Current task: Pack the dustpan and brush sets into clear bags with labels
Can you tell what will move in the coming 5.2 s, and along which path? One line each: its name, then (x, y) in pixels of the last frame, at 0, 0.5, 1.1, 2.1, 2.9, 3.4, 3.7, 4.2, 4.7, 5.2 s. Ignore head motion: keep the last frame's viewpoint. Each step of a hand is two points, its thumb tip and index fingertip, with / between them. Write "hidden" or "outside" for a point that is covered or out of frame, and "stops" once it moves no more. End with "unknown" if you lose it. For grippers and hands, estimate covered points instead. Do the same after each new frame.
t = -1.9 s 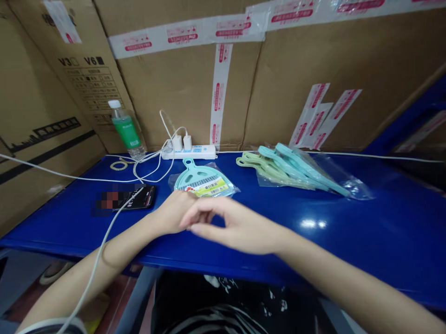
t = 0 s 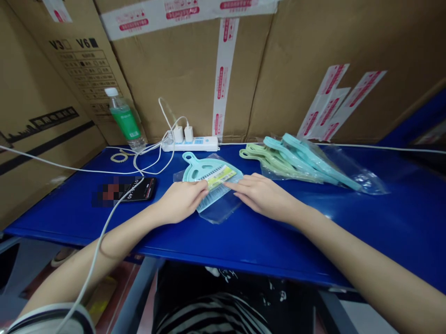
light blue hand brush: (208, 173) (208, 178) (209, 186) (217, 190) (218, 185) (227, 173) (246, 154) (225, 185) (228, 194) (238, 201)
light blue dustpan: (213, 180) (214, 184) (215, 192) (223, 197) (222, 194) (229, 183) (245, 163) (229, 193) (232, 202) (240, 209)
clear plastic bag: (217, 198) (226, 205) (228, 204) (229, 201) (229, 199) (232, 186) (172, 142) (149, 158) stops
yellow paper label: (218, 177) (223, 182) (235, 181) (205, 158) (213, 160) stops
left hand: (205, 191)/(201, 199) (219, 201)/(213, 210) (181, 186)/(200, 175) (191, 187)/(195, 180) (195, 174)/(194, 165) (201, 186)/(213, 188) (159, 153)/(170, 157) (138, 174)/(143, 177) (201, 192)/(209, 182) (211, 200)/(218, 180)
right hand: (236, 191)/(221, 187) (229, 185)/(225, 189) (258, 170)/(250, 175) (210, 154)/(202, 152) (236, 173)/(234, 169) (243, 164)/(239, 162) (259, 152)/(258, 148) (237, 175)/(233, 168) (262, 163)/(251, 155) (267, 163)/(257, 161)

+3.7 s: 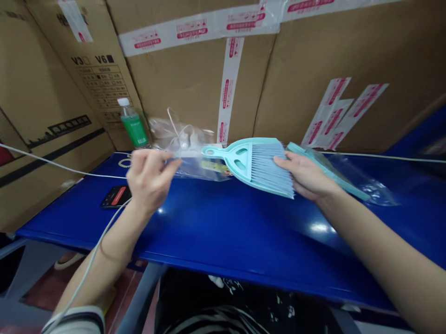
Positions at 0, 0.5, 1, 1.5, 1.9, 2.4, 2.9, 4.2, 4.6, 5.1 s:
light blue hand brush: (252, 162) (232, 192) (237, 201) (248, 209) (238, 200) (255, 196) (261, 194) (275, 195) (284, 198) (288, 203)
light blue dustpan: (251, 171) (235, 200) (238, 209) (247, 216) (246, 190) (254, 177) (234, 163) (243, 154) stops
clear plastic bag: (183, 150) (158, 164) stops
light blue hand brush: (328, 167) (328, 167) (328, 167) (328, 167) (328, 167) (328, 167) (328, 167) (328, 167) (328, 167) (316, 158)
light blue dustpan: (331, 172) (331, 172) (331, 172) (331, 172) (331, 172) (331, 172) (331, 172) (331, 172) (331, 172) (318, 163)
clear plastic bag: (355, 179) (355, 179) (355, 179) (355, 179) (355, 179) (355, 179) (355, 179) (355, 179) (355, 179) (371, 182)
left hand: (169, 160)/(179, 164) (147, 179)/(151, 182) (207, 199)/(215, 189) (218, 207)/(224, 187) (215, 201)/(220, 184) (222, 193)/(227, 173) (210, 157)/(213, 145) (219, 151)/(228, 145) (221, 169)/(230, 164) (223, 194)/(228, 193)
right hand: (265, 160)/(264, 157) (243, 183)/(239, 175) (268, 171)/(257, 163) (273, 171)/(263, 169) (223, 222)/(237, 223) (239, 213)/(254, 215) (242, 204)/(254, 211) (248, 204)/(253, 204) (261, 199)/(266, 198) (319, 159)/(308, 156)

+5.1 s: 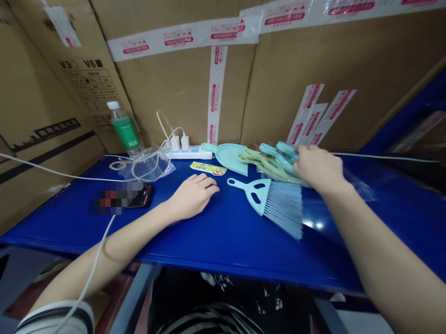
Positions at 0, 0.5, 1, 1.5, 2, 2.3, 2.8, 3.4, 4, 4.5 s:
light blue hand brush: (296, 158) (275, 154) (221, 199) (224, 209) (220, 209) (217, 216) (214, 218) (214, 218) (209, 221) (205, 213)
light blue dustpan: (298, 162) (278, 158) (223, 204) (230, 214) (226, 213) (222, 222) (220, 224) (219, 224) (214, 227) (209, 220)
clear plastic bag: (345, 179) (307, 165) (234, 199) (236, 223) (232, 224) (225, 232) (223, 233) (222, 233) (227, 229) (223, 223)
yellow paper label: hidden (301, 162) (239, 193) (239, 197) (235, 199) (238, 202) (218, 167) (201, 168) (205, 169) (205, 169)
left hand: (211, 194)/(216, 193) (202, 174)/(207, 176) (201, 188)/(198, 182) (198, 191)/(200, 189) (191, 193)/(198, 190) (194, 194)/(198, 190) (193, 193)/(198, 189) (192, 193)/(199, 190) (197, 191)/(205, 192) (196, 183)/(205, 181)
right hand: (297, 159)/(288, 157) (258, 175)/(248, 174) (211, 221)/(208, 219) (236, 189)/(239, 192) (233, 190)/(238, 195) (233, 191)/(237, 195) (213, 161)/(212, 163) (202, 165)/(196, 165) (236, 189)/(233, 185) (230, 193)/(232, 193)

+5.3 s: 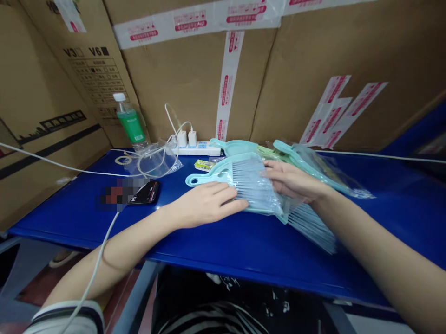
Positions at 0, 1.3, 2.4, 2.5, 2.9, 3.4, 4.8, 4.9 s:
light blue hand brush: (236, 182) (234, 200) (237, 198) (238, 199) (284, 194) (292, 199) (295, 206) (295, 206)
light blue dustpan: (240, 189) (239, 208) (242, 184) (237, 178) (226, 161) (238, 154) (245, 154) (245, 154)
clear plastic bag: (256, 192) (144, 162) (148, 166) stops
light blue hand brush: (306, 162) (306, 162) (306, 162) (306, 162) (306, 162) (306, 162) (298, 153) (294, 149)
light blue dustpan: (309, 167) (309, 167) (309, 167) (309, 167) (309, 167) (309, 167) (300, 156) (297, 153)
clear plastic bag: (331, 172) (331, 172) (331, 172) (331, 172) (331, 172) (331, 172) (349, 178) (318, 154)
left hand: (233, 210)/(242, 205) (153, 171)/(159, 176) (213, 204)/(212, 194) (212, 199)/(211, 190) (203, 164)/(203, 156) (214, 148)/(217, 144) (231, 180)/(236, 179) (217, 180)/(225, 180)
right hand: (249, 174)/(242, 166) (250, 190)/(238, 180) (227, 220)/(239, 223) (232, 215)/(241, 219) (257, 196)/(269, 207) (269, 219)/(288, 224) (301, 158)/(293, 158) (291, 160)/(284, 160)

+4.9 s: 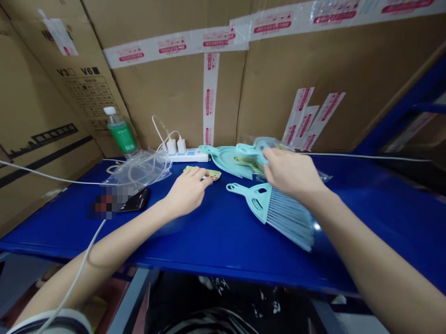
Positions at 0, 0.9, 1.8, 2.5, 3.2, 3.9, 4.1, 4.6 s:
light blue hand brush: (268, 154) (193, 214) (191, 223) (194, 229) (201, 222) (202, 221) (204, 221) (205, 199)
light blue dustpan: (271, 158) (193, 220) (191, 229) (194, 236) (200, 229) (209, 227) (212, 226) (213, 204)
clear plastic bag: (289, 158) (185, 217) (182, 225) (186, 226) (207, 224) (216, 239) (219, 239) (215, 217)
yellow paper label: hidden (197, 195) (194, 204) (199, 179) (200, 175) stops
left hand: (201, 185)/(209, 185) (184, 183)/(191, 189) (192, 207)/(195, 201) (194, 182)/(198, 183) (198, 197)/(187, 203) (186, 252)/(185, 247) (188, 249)/(186, 250) (191, 219)/(194, 226)
right hand: (264, 164)/(261, 165) (207, 227)/(207, 236) (206, 235)/(205, 243) (206, 254)/(209, 259) (204, 241)/(209, 237) (224, 204)/(212, 201) (222, 206)/(215, 200) (222, 188)/(224, 186)

